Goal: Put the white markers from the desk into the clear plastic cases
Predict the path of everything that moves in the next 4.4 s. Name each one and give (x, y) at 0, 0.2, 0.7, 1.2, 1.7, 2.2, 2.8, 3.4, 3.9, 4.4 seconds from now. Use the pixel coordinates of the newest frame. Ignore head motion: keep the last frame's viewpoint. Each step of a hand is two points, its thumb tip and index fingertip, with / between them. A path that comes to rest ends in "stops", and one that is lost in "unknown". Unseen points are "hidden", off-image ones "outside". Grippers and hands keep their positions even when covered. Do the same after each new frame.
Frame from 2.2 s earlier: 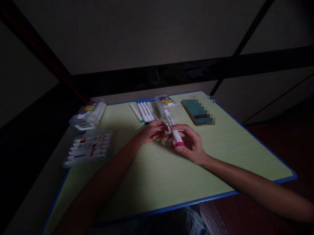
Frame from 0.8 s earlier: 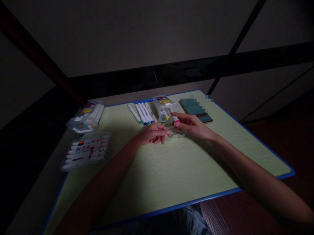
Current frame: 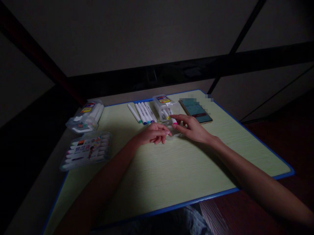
white marker with pink ends: (171, 119) (171, 118) (172, 117) (170, 115) (169, 113) stops
left hand: (169, 134)/(171, 136) (170, 135)/(172, 138) (171, 136)/(171, 138) (171, 136)/(172, 138) (171, 136)/(172, 138) (171, 136)/(172, 139) (171, 137)/(171, 139) (171, 135)/(169, 137) (155, 116)/(155, 119) (133, 116)/(134, 117)
right hand: (172, 125)/(169, 117) (173, 124)/(169, 117) (174, 123)/(169, 117) (175, 122)/(170, 116) (176, 122)/(171, 114) (178, 123)/(172, 115) (179, 122)/(172, 116) (167, 147)/(169, 146) (164, 152)/(171, 152) (163, 153)/(171, 153)

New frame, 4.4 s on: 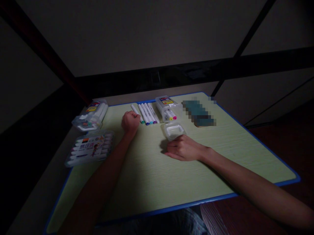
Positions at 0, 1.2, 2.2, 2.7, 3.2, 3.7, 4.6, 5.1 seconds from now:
white marker with green ends: (136, 112) (137, 113) (138, 111) (140, 105) (146, 103) (157, 108) (177, 126) (176, 128)
left hand: (136, 116)/(136, 117) (142, 117)/(137, 120) (140, 115)/(139, 121) (142, 109)/(141, 116) (152, 111)/(149, 117) (161, 121)/(158, 123) (174, 141)/(170, 140) (176, 142)/(178, 142)
right hand: (165, 154)/(172, 154) (164, 154)/(171, 154) (164, 154)/(171, 154) (165, 154)/(171, 154) (165, 154)/(172, 154) (165, 151)/(173, 153) (176, 122)/(177, 127) (176, 122)/(179, 129)

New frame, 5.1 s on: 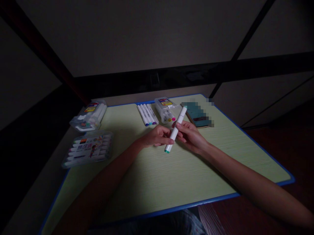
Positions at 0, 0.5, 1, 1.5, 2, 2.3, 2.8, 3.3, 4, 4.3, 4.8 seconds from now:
white marker with green ends: (176, 130) (176, 129) (178, 128) (178, 135) (177, 134) (180, 135) (181, 144) (181, 141) (177, 142) (173, 141) (174, 140)
left hand: (175, 144)/(177, 143) (176, 135)/(177, 145) (178, 133)/(179, 141) (181, 133)/(178, 142) (178, 123)/(177, 140) (180, 125)/(178, 140) (184, 148)/(183, 156) (184, 146)/(190, 150) (178, 137)/(179, 149) (174, 135)/(174, 149) (175, 131)/(177, 147)
right hand: (175, 123)/(178, 131) (178, 123)/(171, 124) (180, 121)/(173, 122) (178, 123)/(172, 119) (175, 125)/(175, 126) (174, 126)/(174, 126) (182, 121)/(174, 120) (184, 124)/(179, 125) (186, 126)/(178, 123) (187, 128)/(176, 121) (181, 130)/(175, 129)

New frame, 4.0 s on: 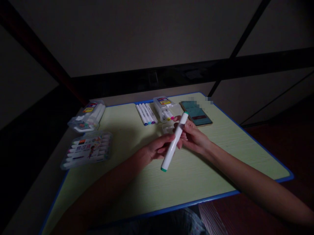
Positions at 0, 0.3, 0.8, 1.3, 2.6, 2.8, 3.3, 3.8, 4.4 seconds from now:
white marker with green ends: (175, 142) (172, 141) (172, 139) (176, 124) (175, 128) (174, 128) (172, 130) (174, 134) (174, 134)
left hand: (176, 136)/(177, 148) (173, 134)/(173, 149) (174, 130)/(175, 146) (171, 129)/(173, 126) (164, 122)/(166, 126) (163, 123)/(164, 126) (160, 124)/(162, 127) (165, 124)/(168, 126) (170, 123)/(176, 135)
right hand: (184, 125)/(176, 122) (185, 127)/(174, 120) (180, 129)/(173, 129) (184, 124)/(179, 119) (174, 134)/(171, 126) (173, 135)/(170, 125) (181, 143)/(166, 127) (187, 145)/(169, 130) (182, 150)/(172, 134)

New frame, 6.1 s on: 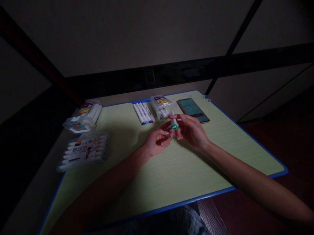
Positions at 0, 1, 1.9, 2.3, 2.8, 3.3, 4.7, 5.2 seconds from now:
white marker with green ends: (174, 121) (178, 118) (174, 118) (174, 117) (173, 116) (173, 115) (170, 112) (170, 112)
left hand: (169, 133)/(174, 124) (167, 132)/(176, 121) (167, 130)/(174, 121) (168, 131)/(175, 124) (170, 134)/(179, 125) (170, 132)/(177, 123) (171, 130)/(179, 128) (158, 115)/(154, 122)
right hand: (179, 116)/(169, 118) (184, 110)/(175, 113) (179, 112)/(171, 113) (184, 106)/(174, 112) (189, 101)/(184, 120) (189, 101)/(184, 118) (178, 119)/(188, 129) (167, 145)/(174, 147)

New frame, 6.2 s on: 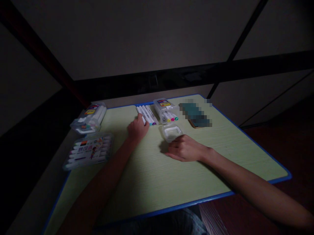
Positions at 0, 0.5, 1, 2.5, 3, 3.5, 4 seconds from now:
white marker with dark blue ends: (141, 114) (140, 116) (140, 112) (174, 122) (170, 122) (171, 121) (169, 125)
left hand: (146, 123)/(142, 118) (146, 123)/(140, 125) (140, 119)/(139, 125) (157, 127)/(154, 125) (152, 124)/(150, 123) (153, 124)/(151, 123) (152, 125)/(153, 125)
right hand: (166, 154)/(173, 154) (166, 154)/(173, 154) (166, 155)/(172, 155) (185, 123)/(188, 120) (184, 122)/(187, 121) (182, 125)/(185, 120) (178, 133)/(176, 125)

